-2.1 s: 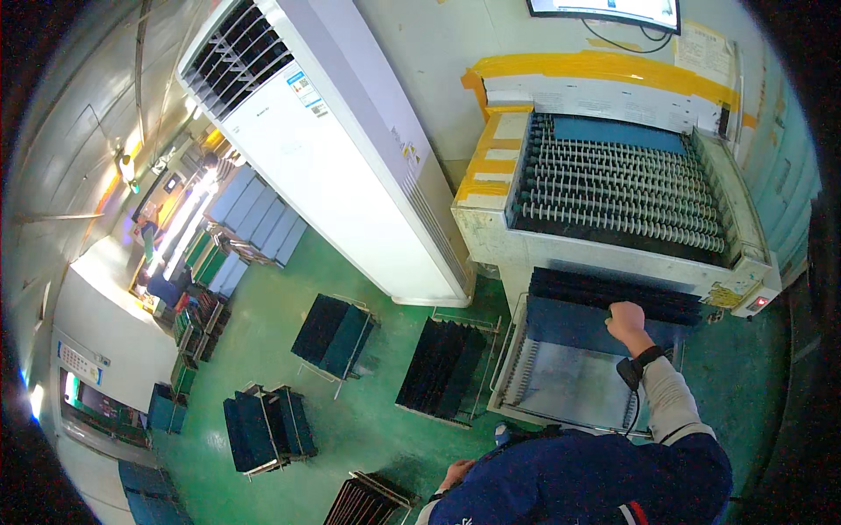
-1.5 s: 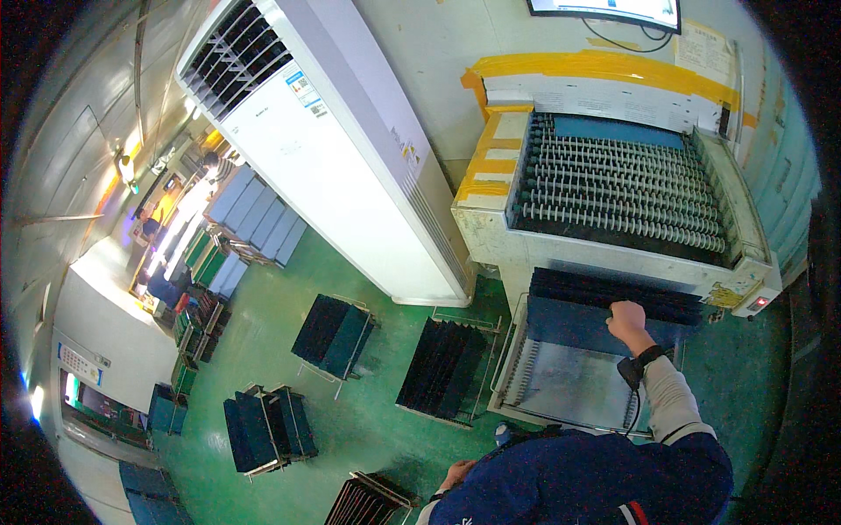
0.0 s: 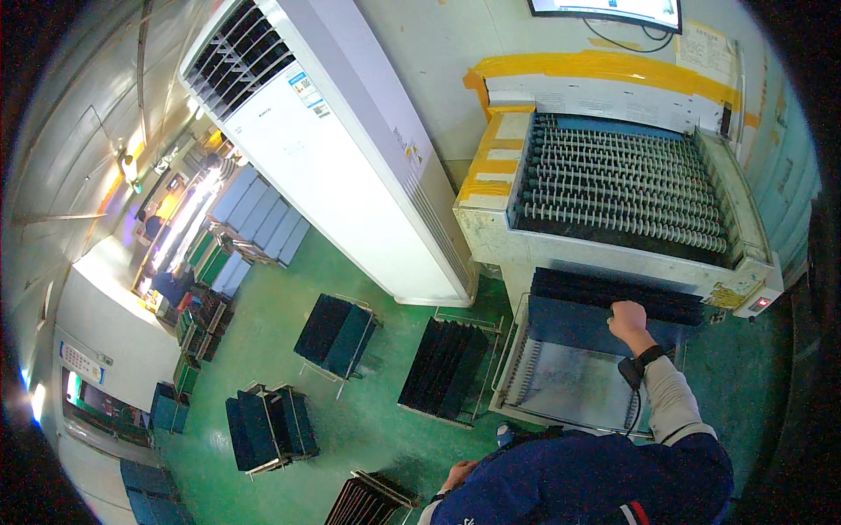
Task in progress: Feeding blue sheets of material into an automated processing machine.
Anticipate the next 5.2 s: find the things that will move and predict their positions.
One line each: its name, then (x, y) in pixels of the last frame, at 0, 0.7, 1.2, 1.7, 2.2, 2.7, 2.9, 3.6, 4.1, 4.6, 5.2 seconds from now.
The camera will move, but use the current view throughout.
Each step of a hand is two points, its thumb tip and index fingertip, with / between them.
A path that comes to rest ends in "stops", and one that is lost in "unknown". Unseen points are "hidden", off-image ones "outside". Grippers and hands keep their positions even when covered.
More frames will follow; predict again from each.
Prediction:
blue sheet: (593, 327) (593, 327) (593, 327) (593, 327) (608, 309) (636, 194) (636, 194) (624, 156) (625, 148) (626, 141) (626, 141)
left hand: (475, 463)/(476, 464) (474, 461)/(475, 463) (475, 462)/(477, 462) (476, 463)/(476, 462) (482, 453)/(481, 452) (484, 448)/(483, 450) (481, 453)/(480, 456) (480, 462)/(479, 465) (478, 467)/(477, 469) (481, 468)/(479, 469) (478, 454)/(478, 456)
right hand: (612, 321)/(617, 316) (611, 321)/(616, 314) (612, 320)/(618, 315) (612, 322)/(617, 317) (654, 298)/(661, 285) (696, 240)/(690, 234) (676, 227)/(674, 224) (634, 197)/(634, 200) (617, 195)/(618, 180) (621, 190)/(624, 175) (614, 314)/(614, 293)

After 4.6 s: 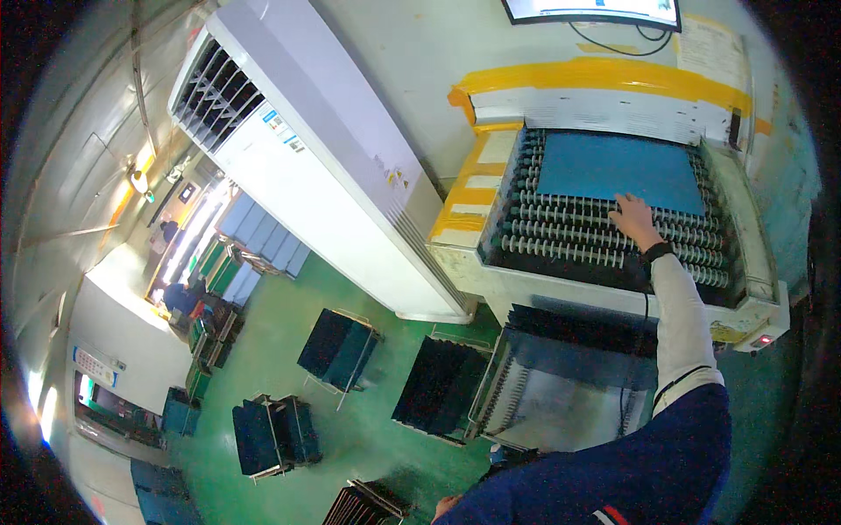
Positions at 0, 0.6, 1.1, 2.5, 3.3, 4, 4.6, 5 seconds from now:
blue sheet: (581, 358) (581, 358) (581, 358) (598, 308) (616, 252) (612, 251) (615, 269) (623, 275)
left hand: (462, 488)/(461, 489) (460, 474)/(461, 476) (456, 475)/(457, 476) (461, 470)/(460, 472) (459, 476)/(461, 477) (459, 479)/(459, 480) (479, 357)/(480, 346) (504, 315)/(500, 310)
right hand: (613, 217)/(618, 198) (592, 357)/(593, 336) (588, 387)/(591, 353) (665, 318)/(673, 308) (643, 304)/(640, 311) (635, 310)/(634, 318) (621, 333)/(619, 339) (693, 347)/(689, 347)

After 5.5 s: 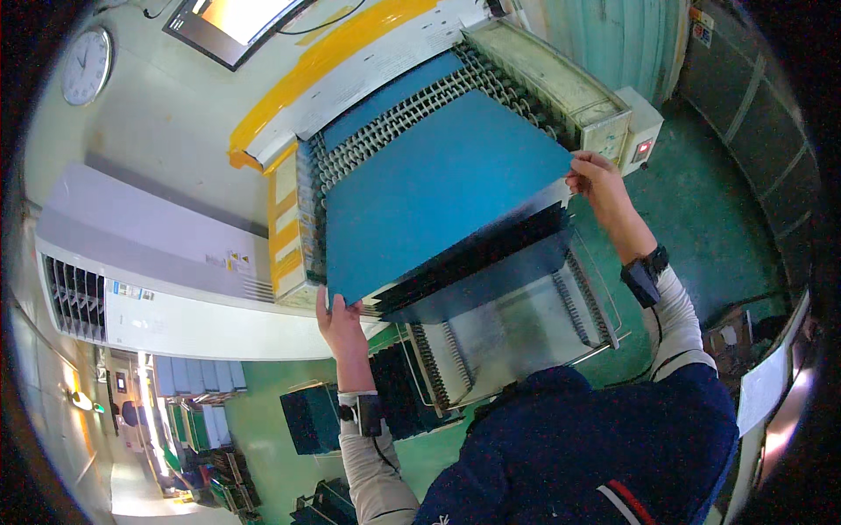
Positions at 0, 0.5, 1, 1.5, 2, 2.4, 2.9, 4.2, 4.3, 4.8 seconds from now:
blue sheet: (438, 192) (433, 190) (395, 164) stops
left hand: (339, 297)/(325, 287) (372, 300)/(355, 286) (361, 290)/(343, 283) (396, 389)/(392, 384) (458, 460)/(461, 458) (459, 442)/(460, 439) stops
right hand: (577, 162)/(573, 159) (568, 194)/(565, 198) (528, 211)/(523, 218) (476, 276)/(476, 271) (475, 293)/(469, 287) (475, 300)/(469, 293) (483, 281)/(485, 274) (485, 291)/(489, 277) (485, 290)/(489, 277) (481, 278)/(485, 266)

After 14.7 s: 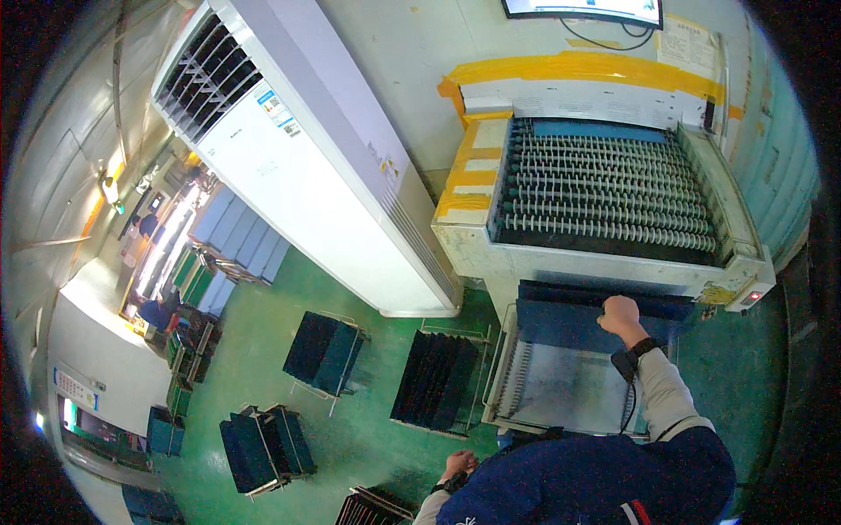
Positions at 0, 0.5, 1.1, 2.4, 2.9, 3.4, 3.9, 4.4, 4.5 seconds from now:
blue sheet: (586, 325) (586, 325) (586, 325) (586, 325) (586, 325) (590, 329) (637, 215) (626, 178) (612, 169)
right hand: (603, 320)/(611, 315) (604, 321)/(611, 314) (604, 320)/(611, 314) (605, 320)/(612, 315) (603, 321)/(610, 315) (607, 324)/(613, 315) (704, 249)/(702, 245) (648, 207)/(648, 209) (638, 196)/(638, 201)

